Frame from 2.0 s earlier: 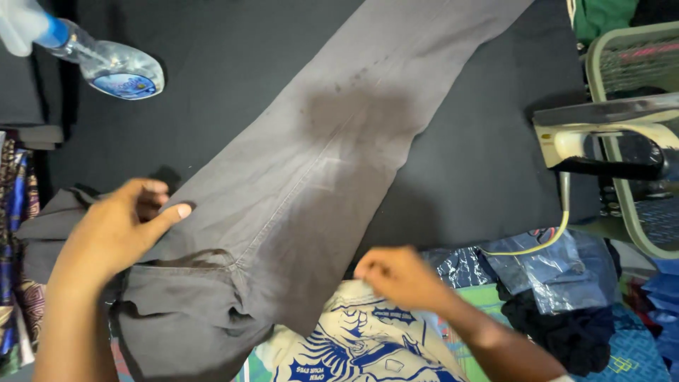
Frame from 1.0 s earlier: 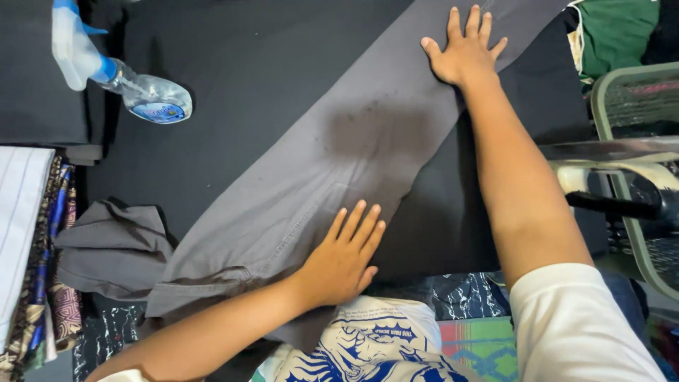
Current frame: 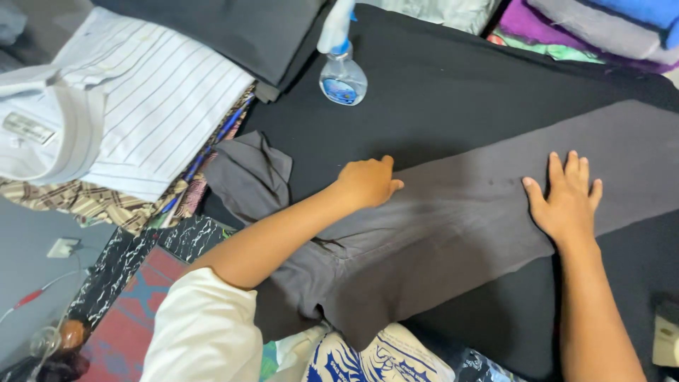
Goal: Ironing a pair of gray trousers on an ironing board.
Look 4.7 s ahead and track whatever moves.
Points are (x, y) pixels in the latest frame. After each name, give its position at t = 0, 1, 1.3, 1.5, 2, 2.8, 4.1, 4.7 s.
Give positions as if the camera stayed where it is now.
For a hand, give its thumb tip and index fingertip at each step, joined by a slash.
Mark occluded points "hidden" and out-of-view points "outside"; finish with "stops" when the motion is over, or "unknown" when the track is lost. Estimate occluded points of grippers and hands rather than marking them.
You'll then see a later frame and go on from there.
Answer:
gray trousers: (408, 231) (412, 245) (420, 241) (418, 242) (425, 250) (425, 238) stops
corded clothes iron with black handle: (666, 337) (666, 337) (666, 337) (666, 337) outside (635, 194) (599, 194) (647, 197)
left hand: (402, 179)/(382, 173) (410, 182)/(397, 171) (407, 181)/(394, 175) (411, 183)/(397, 174) (473, 169)/(451, 162) (463, 163)/(448, 158) (460, 159)/(439, 165) (460, 159)/(438, 166)
right hand: (528, 178)/(555, 155) (538, 225)/(597, 216) (564, 250)/(616, 244) (651, 342)/(659, 338) outside (638, 161)/(677, 192) (600, 161)/(646, 198) (650, 165)/outside

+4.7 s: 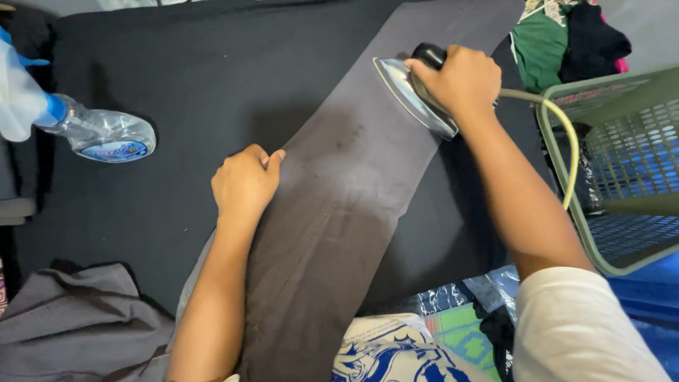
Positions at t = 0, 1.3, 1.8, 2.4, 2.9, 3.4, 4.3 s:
corded clothes iron with black handle: (419, 90) (441, 51) (413, 114) (398, 97) (371, 135) (353, 141) (379, 128)
left hand: (278, 154)/(265, 172) (286, 158)/(270, 146) (279, 156)/(268, 150) (281, 160)/(270, 176) (279, 162)/(265, 181) stops
right hand: (405, 65)/(448, 76) (432, 16)/(465, 21) (393, 87)/(439, 92) (380, 68)/(422, 76) (355, 126)/(394, 124) (336, 139)/(373, 130) (362, 123)/(403, 117)

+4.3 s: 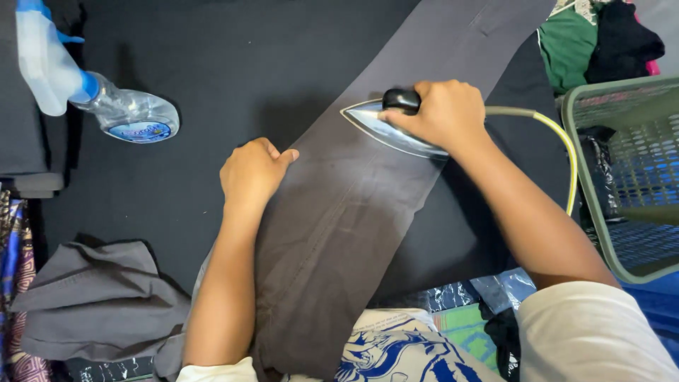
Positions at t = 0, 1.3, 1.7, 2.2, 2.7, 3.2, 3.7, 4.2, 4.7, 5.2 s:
corded clothes iron with black handle: (398, 121) (423, 96) (423, 106) (416, 113) (410, 112) (416, 71) (400, 97) (380, 120) (369, 138) (357, 135)
left hand: (292, 153)/(279, 166) (294, 153)/(279, 169) (295, 152)/(279, 170) (294, 151)/(277, 168) (291, 151)/(278, 168) (282, 154)/(278, 165) (276, 148)/(271, 166) (280, 150)/(272, 162) (282, 161)/(269, 168) (284, 163)/(263, 168)
right hand: (381, 116)/(422, 112) (407, 70)/(454, 75) (411, 84)/(453, 89) (403, 92)/(443, 96) (397, 91)/(437, 94) (401, 41)/(442, 48) (385, 74)/(424, 81) (366, 113)/(400, 104) (361, 143)/(388, 123) (349, 134)/(379, 118)

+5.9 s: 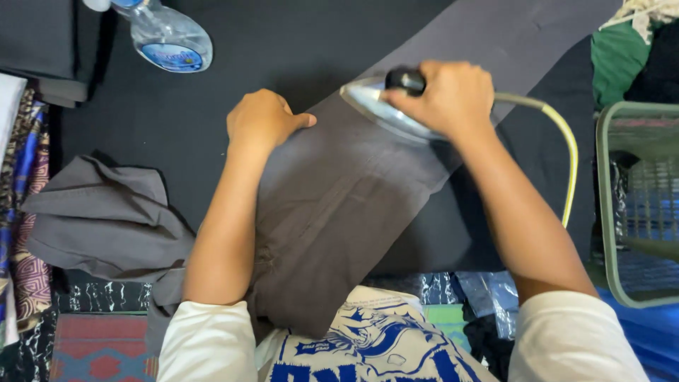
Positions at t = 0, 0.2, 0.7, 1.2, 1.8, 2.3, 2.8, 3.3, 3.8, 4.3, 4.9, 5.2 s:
gray trousers: (334, 202) (333, 199) (332, 204) (331, 207) (334, 209) (333, 208) (330, 203) (307, 213) (300, 219) (303, 216) (300, 219) (306, 221)
corded clothes iron with black handle: (398, 104) (414, 90) (439, 90) (437, 116) (496, 64) (502, 69) (481, 77) (459, 95) (431, 119) (423, 114) (411, 114) (408, 116)
left hand: (313, 120)/(291, 131) (313, 119)/(291, 133) (313, 118)/(287, 131) (314, 120)/(294, 133) (314, 122)/(296, 135) (313, 124)/(296, 137) (311, 125)/(290, 134) (253, 169)/(235, 150) (196, 205)/(185, 215) (208, 202)/(200, 210) (193, 229)/(199, 220) (204, 242)/(197, 230)
right hand: (383, 95)/(426, 89) (401, 72)/(444, 77) (427, 68)/(475, 77) (424, 95)/(471, 110) (497, 29)/(540, 44) (502, 30)/(545, 44) (469, 45)/(516, 56) (443, 67)/(491, 74) (415, 101)/(462, 106) (407, 94)/(452, 97) (393, 97)/(443, 99) (391, 100)/(438, 100)

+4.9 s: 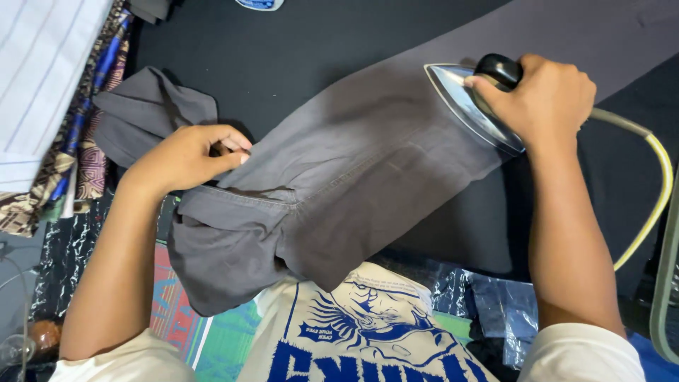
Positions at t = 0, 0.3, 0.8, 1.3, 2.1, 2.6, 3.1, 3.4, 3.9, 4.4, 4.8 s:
gray trousers: (342, 178) (346, 182) (347, 179) (348, 178) (348, 181) (344, 188) (344, 194) (346, 194) (347, 201) (350, 208) (344, 207)
corded clothes iron with black handle: (483, 101) (480, 103) (480, 107) (475, 104) (453, 103) (420, 112) (403, 112) (388, 113) (383, 117) (367, 125) (327, 130)
left hand: (244, 159)/(251, 153) (251, 174)/(247, 162) (233, 146)/(239, 153) (249, 153)/(245, 149) (241, 138)/(237, 144) (244, 146)/(236, 137) (248, 147)/(235, 155) (251, 154)/(241, 157) (251, 160)/(245, 161) (252, 156)/(241, 171) (246, 156)/(230, 169)
right hand: (468, 78)/(524, 91) (466, 81)/(518, 92) (465, 89)/(520, 100) (462, 84)/(511, 98) (437, 91)/(481, 92) (401, 110)/(445, 101) (384, 117)/(430, 102) (372, 121)/(422, 107) (362, 129)/(412, 113) (349, 138)/(393, 117) (307, 147)/(349, 118)

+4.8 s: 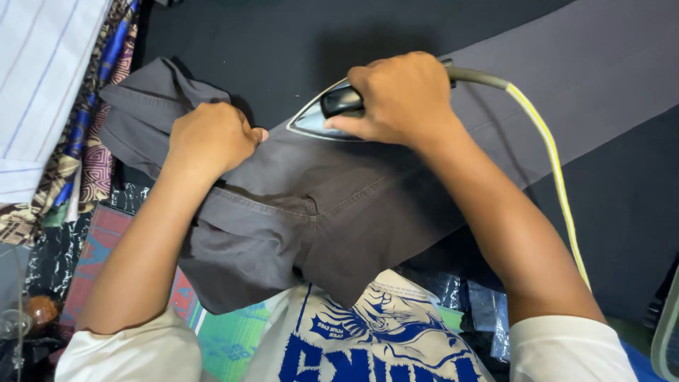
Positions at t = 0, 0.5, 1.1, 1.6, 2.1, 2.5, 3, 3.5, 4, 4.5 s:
gray trousers: (361, 191) (363, 188) (361, 180) (364, 178) (361, 176) (362, 177) (361, 189) (358, 198) (364, 203) (363, 204)
corded clothes iron with black handle: (350, 108) (353, 103) (471, 73) (460, 87) (483, 119) (478, 133) (484, 157) (473, 179) (421, 236) (438, 234)
left hand: (264, 131)/(246, 144) (266, 131)/(248, 142) (265, 132)/(247, 142) (267, 130)/(245, 145) (285, 121)/(267, 106) (366, 299)/(386, 231) (313, 298)/(347, 280) (315, 303)/(336, 300) (318, 303)/(322, 303) (310, 308)/(323, 305)
right hand: (327, 126)/(374, 96) (331, 116)/(371, 89) (449, 71)/(502, 60) (438, 91)/(482, 73) (461, 126)/(510, 117) (463, 140)/(505, 125) (478, 179)/(518, 160) (463, 197)/(508, 181) (400, 287)/(429, 253) (411, 283)/(436, 247)

